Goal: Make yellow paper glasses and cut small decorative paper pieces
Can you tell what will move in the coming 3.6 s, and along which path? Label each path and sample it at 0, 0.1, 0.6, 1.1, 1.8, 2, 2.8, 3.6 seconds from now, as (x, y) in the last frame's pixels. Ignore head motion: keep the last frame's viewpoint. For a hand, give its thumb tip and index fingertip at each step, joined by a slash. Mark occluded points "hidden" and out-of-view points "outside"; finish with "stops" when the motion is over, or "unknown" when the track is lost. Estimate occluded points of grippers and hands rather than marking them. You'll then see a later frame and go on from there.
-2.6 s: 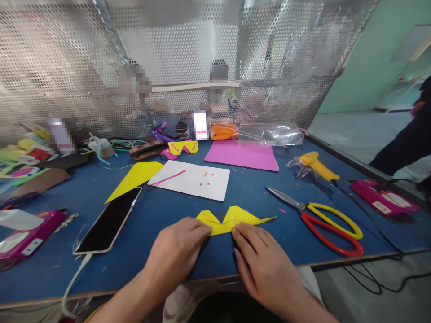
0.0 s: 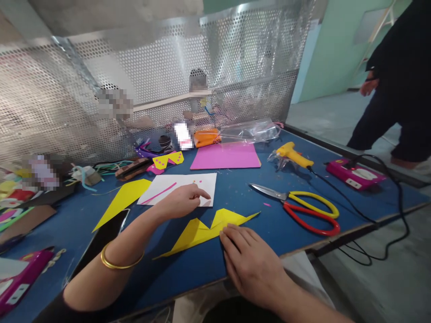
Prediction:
yellow paper glasses with pink dots: (168, 160) (168, 160) (168, 160) (168, 160) (167, 160) (167, 160) (157, 149) (175, 169)
left hand: (197, 199)/(209, 201) (197, 200)/(209, 201) (192, 201)/(199, 198) (180, 173)/(177, 168) (166, 158)/(163, 152) (168, 158)/(164, 152) (153, 148)/(151, 144) (206, 256)/(220, 242)

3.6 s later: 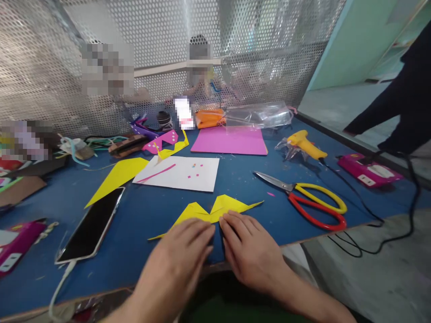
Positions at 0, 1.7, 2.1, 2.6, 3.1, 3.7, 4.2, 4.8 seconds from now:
left hand: (205, 243)/(220, 229) (230, 244)/(230, 216) (231, 247)/(228, 218) (230, 243)/(229, 216) (230, 244)/(228, 217) (210, 252)/(204, 225) unknown
right hand: (226, 239)/(218, 221) (295, 215)/(276, 196) (234, 229)/(229, 211) (246, 222)/(240, 207) (243, 236)/(239, 208) (230, 235)/(226, 213) stops

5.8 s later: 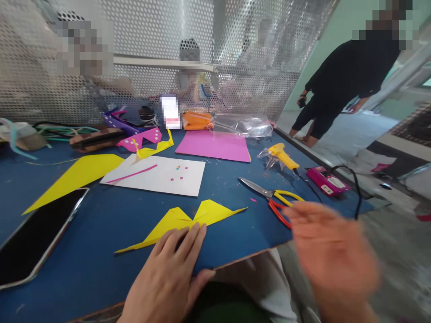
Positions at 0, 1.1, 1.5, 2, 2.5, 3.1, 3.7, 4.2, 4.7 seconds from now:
plain yellow folded paper glasses: (193, 222) (189, 226) (189, 225) (194, 217) (182, 172) (189, 194) (182, 208) (182, 218) (182, 221)
left hand: (207, 266)/(206, 229) (148, 293)/(144, 246) (152, 257)/(159, 242) (187, 223)/(192, 222) (187, 169)/(185, 176) (200, 185)/(196, 192) (205, 184)/(199, 193) (208, 187)/(199, 196) (207, 191)/(200, 198)

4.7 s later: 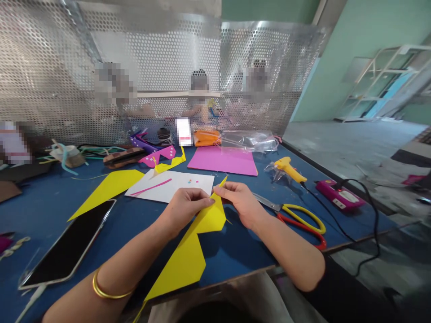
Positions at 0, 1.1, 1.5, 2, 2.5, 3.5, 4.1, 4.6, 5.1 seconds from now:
plain yellow folded paper glasses: (196, 229) (201, 224) (204, 218) (202, 216) (209, 209) (214, 192) (225, 188) (234, 179) (237, 177)
left hand: (218, 202)/(211, 209) (221, 201)/(208, 210) (219, 202)/(210, 210) (220, 201)/(210, 209) (218, 205)/(208, 211) (212, 192)/(210, 199) (220, 203)/(217, 208) (219, 205)/(215, 213) (219, 206)/(215, 212)
right hand: (212, 188)/(217, 196) (212, 191)/(218, 197) (218, 183)/(223, 192) (215, 189)/(216, 193) (219, 185)/(220, 188) (212, 190)/(211, 188) (221, 184)/(223, 182) (228, 178)/(231, 176) (232, 174)/(236, 172)

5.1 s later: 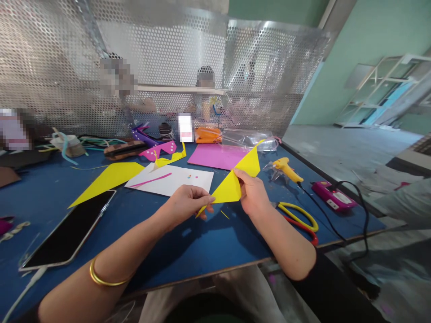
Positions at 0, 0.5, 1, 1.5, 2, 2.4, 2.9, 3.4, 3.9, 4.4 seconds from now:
plain yellow folded paper glasses: (236, 173) (234, 174) (217, 184) (206, 202) (197, 189) (215, 199) (214, 230) stops
left hand: (218, 199)/(213, 206) (214, 200)/(211, 202) (199, 199)/(195, 203) (209, 195)/(208, 196) (200, 183)/(200, 184) (205, 201)/(212, 198) (207, 285)/(217, 270) (209, 281)/(221, 269) (210, 284)/(222, 273) (213, 258)/(217, 262)
right hand: (232, 170)/(236, 168) (229, 172)/(231, 171) (241, 161)/(239, 161) (224, 173)/(225, 175) (217, 182)/(216, 179) (240, 206)/(230, 207) (238, 252)/(229, 248) (237, 271)/(230, 264) (234, 266)/(229, 266) (233, 258)/(230, 259)

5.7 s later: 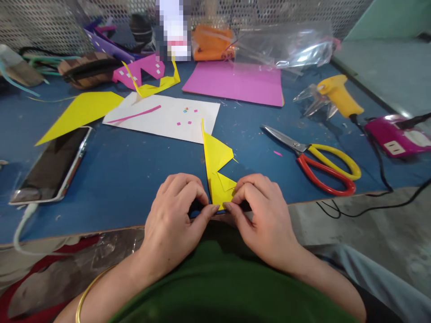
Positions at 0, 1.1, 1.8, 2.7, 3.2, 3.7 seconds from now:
left hand: (211, 201)/(205, 206) (221, 234)/(225, 213) (217, 235)/(221, 206) (215, 225)/(218, 196) (201, 207)/(212, 191) (200, 211)/(208, 185)
right hand: (231, 201)/(236, 207) (240, 230)/(226, 221) (234, 230)/(220, 212) (228, 228)/(212, 208) (219, 207)/(208, 205) (222, 217)/(205, 209)

